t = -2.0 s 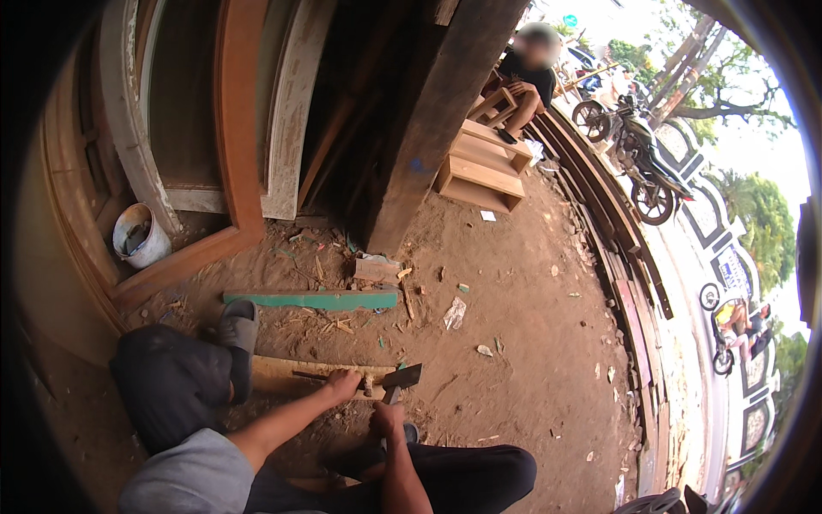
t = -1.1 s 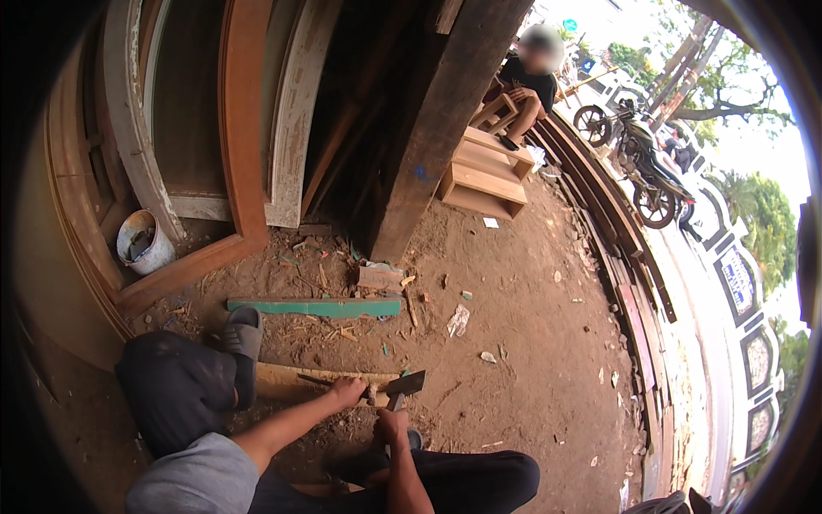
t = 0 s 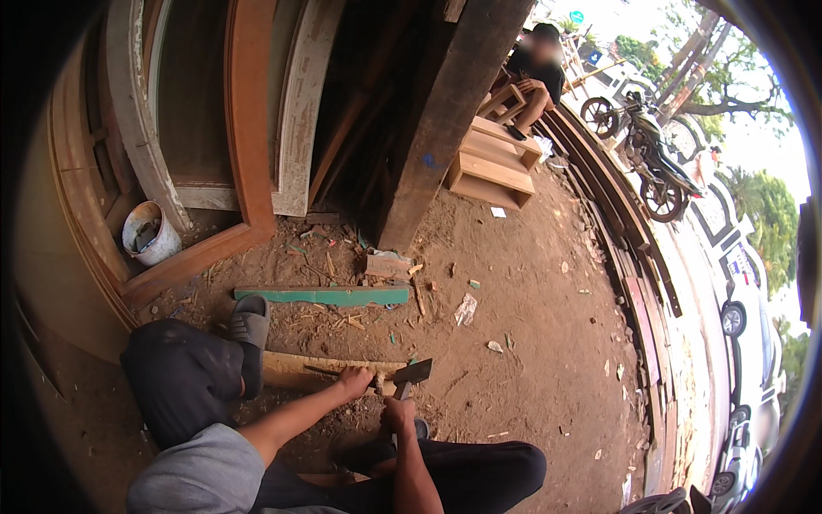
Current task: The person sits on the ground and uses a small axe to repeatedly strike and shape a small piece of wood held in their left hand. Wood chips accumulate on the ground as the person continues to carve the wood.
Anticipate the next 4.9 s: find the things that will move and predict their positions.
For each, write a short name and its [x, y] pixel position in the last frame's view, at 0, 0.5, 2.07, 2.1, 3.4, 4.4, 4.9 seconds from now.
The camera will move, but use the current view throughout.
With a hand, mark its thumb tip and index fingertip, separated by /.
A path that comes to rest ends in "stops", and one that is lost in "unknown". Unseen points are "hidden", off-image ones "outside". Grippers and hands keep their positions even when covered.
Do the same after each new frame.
small axe with wooden handle: [403, 388] [403, 388] [409, 388] [410, 388] [407, 385] [428, 341] [412, 335]
chisel with frayed wooden handle: [344, 375] [344, 376] [383, 323] [381, 327] [384, 347] [392, 349] [383, 348]
left hand: [362, 383]/[363, 377] [362, 383]/[364, 376] [406, 315]/[400, 310] [402, 315]/[396, 309] [405, 339]/[400, 336] [412, 345]/[409, 342] [392, 354]/[392, 353]
right hand: [387, 401]/[390, 406] [387, 400]/[390, 405] [392, 397]/[392, 402] [391, 397]/[392, 400] [387, 390]/[390, 395] [411, 362]/[422, 365] [396, 356]/[407, 361]

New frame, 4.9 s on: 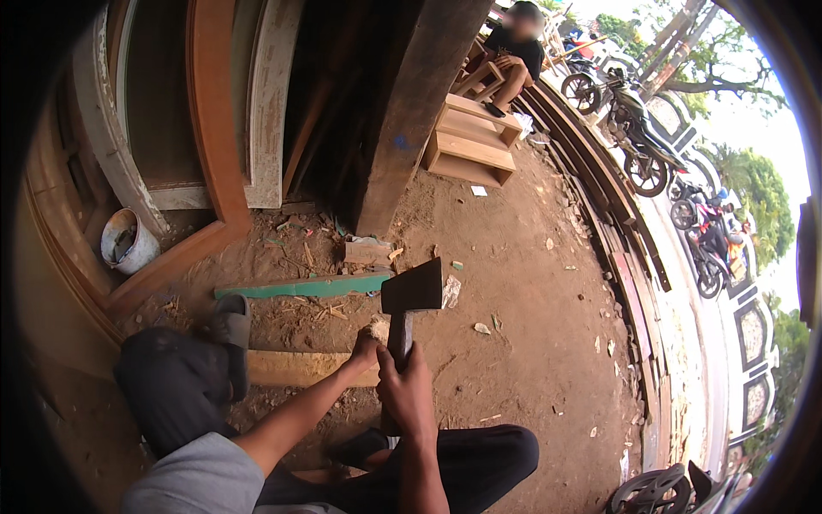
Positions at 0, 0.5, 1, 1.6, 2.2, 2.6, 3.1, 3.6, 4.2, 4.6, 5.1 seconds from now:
small axe with wooden handle: [401, 328] [403, 328] [391, 340] [394, 343] [386, 346] [419, 318] [403, 328] [383, 343] [397, 342] [414, 302] [393, 341]
left hand: [384, 345]/[384, 343] [389, 334]/[389, 333] [395, 345]/[396, 346] [392, 334]/[392, 336] [382, 326]/[387, 326] [393, 337]/[392, 336] [391, 335]/[389, 334] [390, 336]/[388, 336] [397, 337]/[395, 334] [394, 337]/[391, 331] [385, 329]/[386, 326]
right hand: [385, 350]/[397, 354] [389, 344]/[397, 353] [382, 356]/[390, 364] [383, 365]/[396, 370] [377, 360]/[383, 369] [396, 340]/[403, 349] [387, 347]/[392, 357] [375, 362]/[384, 373] [388, 361]/[400, 366] [401, 331]/[408, 339] [383, 357]/[393, 367]

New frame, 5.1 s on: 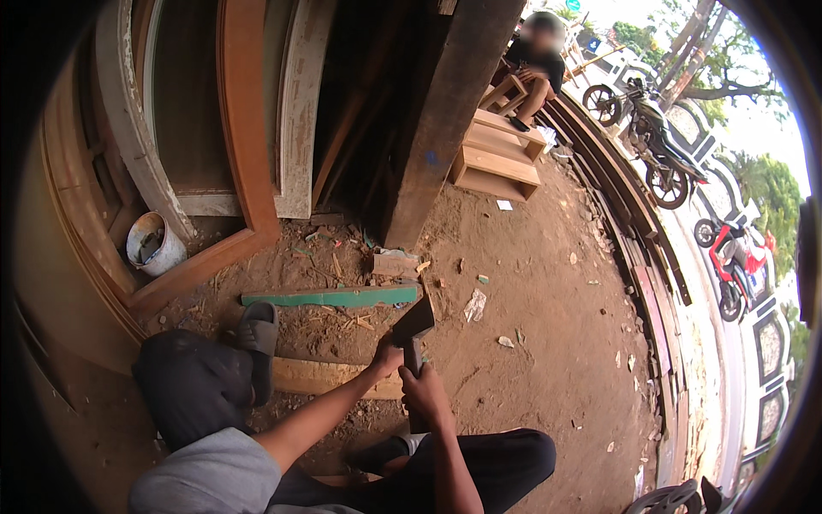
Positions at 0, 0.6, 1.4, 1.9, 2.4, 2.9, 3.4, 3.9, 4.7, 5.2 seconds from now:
small axe with wooden handle: [412, 350] [428, 355] [421, 382] [419, 380] [424, 383] [424, 382] [425, 383] [428, 374] [440, 311] [428, 326]
chisel with frayed wooden handle: [386, 342] [375, 337] [366, 387] [380, 386] [396, 346] [389, 348] [391, 352] [396, 351] stops
left hand: [403, 337]/[405, 333] [389, 318]/[384, 322] [385, 398]/[392, 376] [386, 394]/[383, 379] [418, 333]/[410, 333] [409, 337]/[402, 333] [410, 344]/[404, 341] [414, 341]/[410, 337] [415, 341]/[411, 336] [419, 344]/[416, 342]
right hand: [402, 365]/[412, 375] [420, 356]/[418, 366] [409, 384]/[407, 392] [408, 382]/[406, 387] [412, 383]/[412, 388] [414, 383]/[412, 389] [414, 383]/[414, 390] [418, 375]/[418, 384] [428, 326]/[433, 339] [419, 338]/[424, 350]

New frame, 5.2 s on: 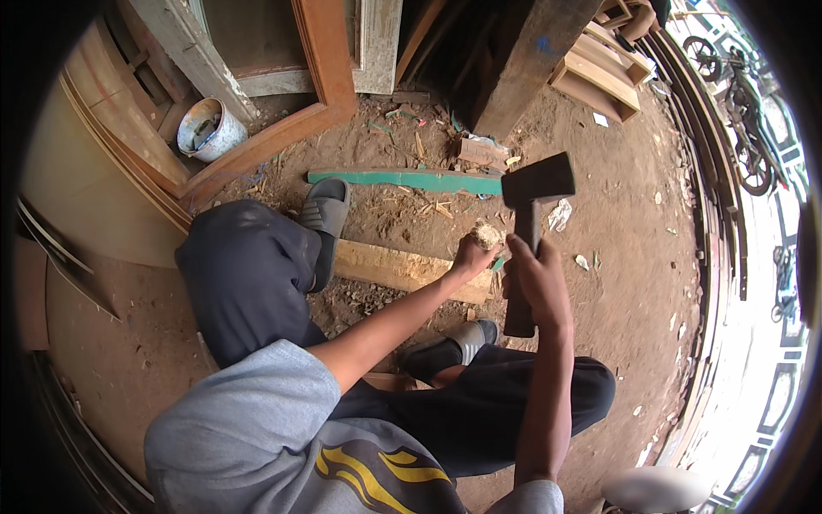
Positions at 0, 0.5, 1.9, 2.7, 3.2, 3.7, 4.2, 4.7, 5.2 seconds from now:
small axe with wooden handle: [528, 224] [509, 229] [541, 231] [545, 251] [509, 262] [502, 263] [510, 263] [519, 245] [524, 254]
left hand: [500, 243]/[496, 241] [494, 239]/[490, 233] [488, 229]/[483, 227] [501, 255]/[497, 248] [496, 255]/[496, 251] [501, 261]/[493, 251] [490, 253]/[487, 249] [492, 253]/[488, 247] [490, 245]/[487, 237]
right hand: [516, 236]/[517, 251] [498, 247]/[503, 260] [527, 239]/[525, 253] [530, 267]/[528, 282] [494, 277]/[502, 285] [485, 285]/[497, 292] [496, 278]/[506, 288] [499, 270]/[505, 277] [508, 272]/[506, 286]

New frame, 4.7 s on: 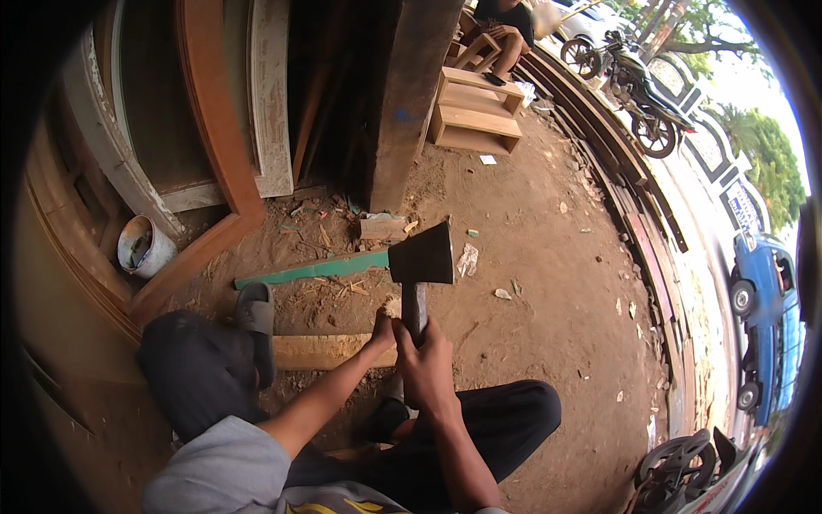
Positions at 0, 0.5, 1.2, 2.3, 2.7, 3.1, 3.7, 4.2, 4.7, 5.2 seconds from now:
small axe with wooden handle: [415, 298] [427, 305] [437, 278] [439, 252] [397, 299] [441, 318] stops
chisel with frayed wooden handle: [390, 319] [390, 315] [387, 319] [383, 311] [378, 307] [365, 309] [387, 312] stops
left hand: [412, 314]/[408, 310] [407, 307]/[403, 301] [403, 313]/[400, 307] [397, 301]/[395, 297] [396, 303]/[395, 302] [375, 288]/[371, 294] [400, 295]/[398, 304] stops
right hand: [402, 324]/[412, 329] [416, 324]/[420, 337] [419, 306]/[423, 316] [421, 270]/[422, 289] [390, 320]/[395, 329] [430, 326]/[431, 336] stops

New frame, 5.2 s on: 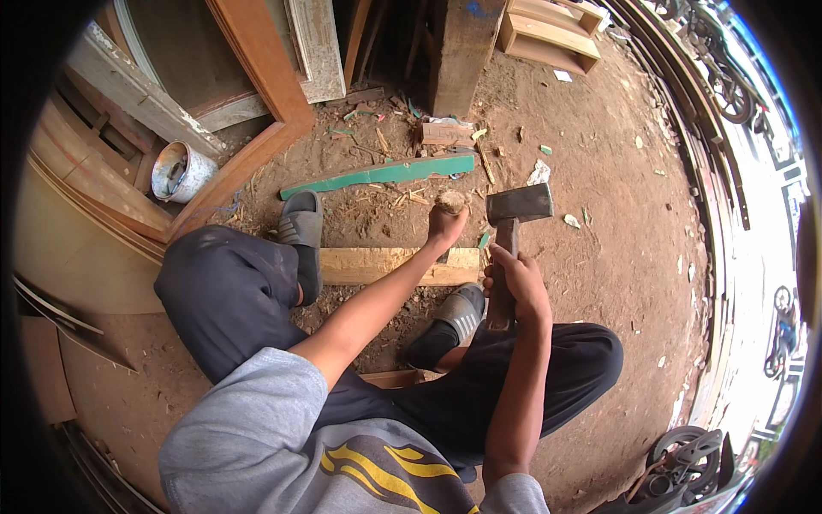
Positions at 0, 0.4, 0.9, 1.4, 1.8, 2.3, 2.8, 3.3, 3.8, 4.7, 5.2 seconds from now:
small axe with wooden handle: [507, 235] [504, 232] [509, 180] [483, 176] [460, 200] [460, 207] [500, 244] [505, 288] stops
chisel with frayed wooden handle: [447, 226] [448, 226] [451, 224] [453, 226] [449, 226] [447, 232] [435, 235] [417, 272] stops
left hand: [463, 207]/[460, 218] [466, 209]/[463, 212] [468, 211]/[464, 205] [469, 213]/[467, 209] [466, 209]/[465, 209] [466, 223]/[461, 222] [453, 211]/[445, 223] [437, 277]/[443, 267] stops
right hand: [495, 247]/[494, 256] [492, 244]/[492, 254] [495, 200]/[500, 218] [473, 199]/[482, 213] [454, 219]/[469, 231] [451, 215]/[467, 221] [488, 249]/[489, 262] [487, 305]/[489, 305] [488, 302]/[490, 306] [491, 295]/[489, 302] [488, 295]/[488, 300]

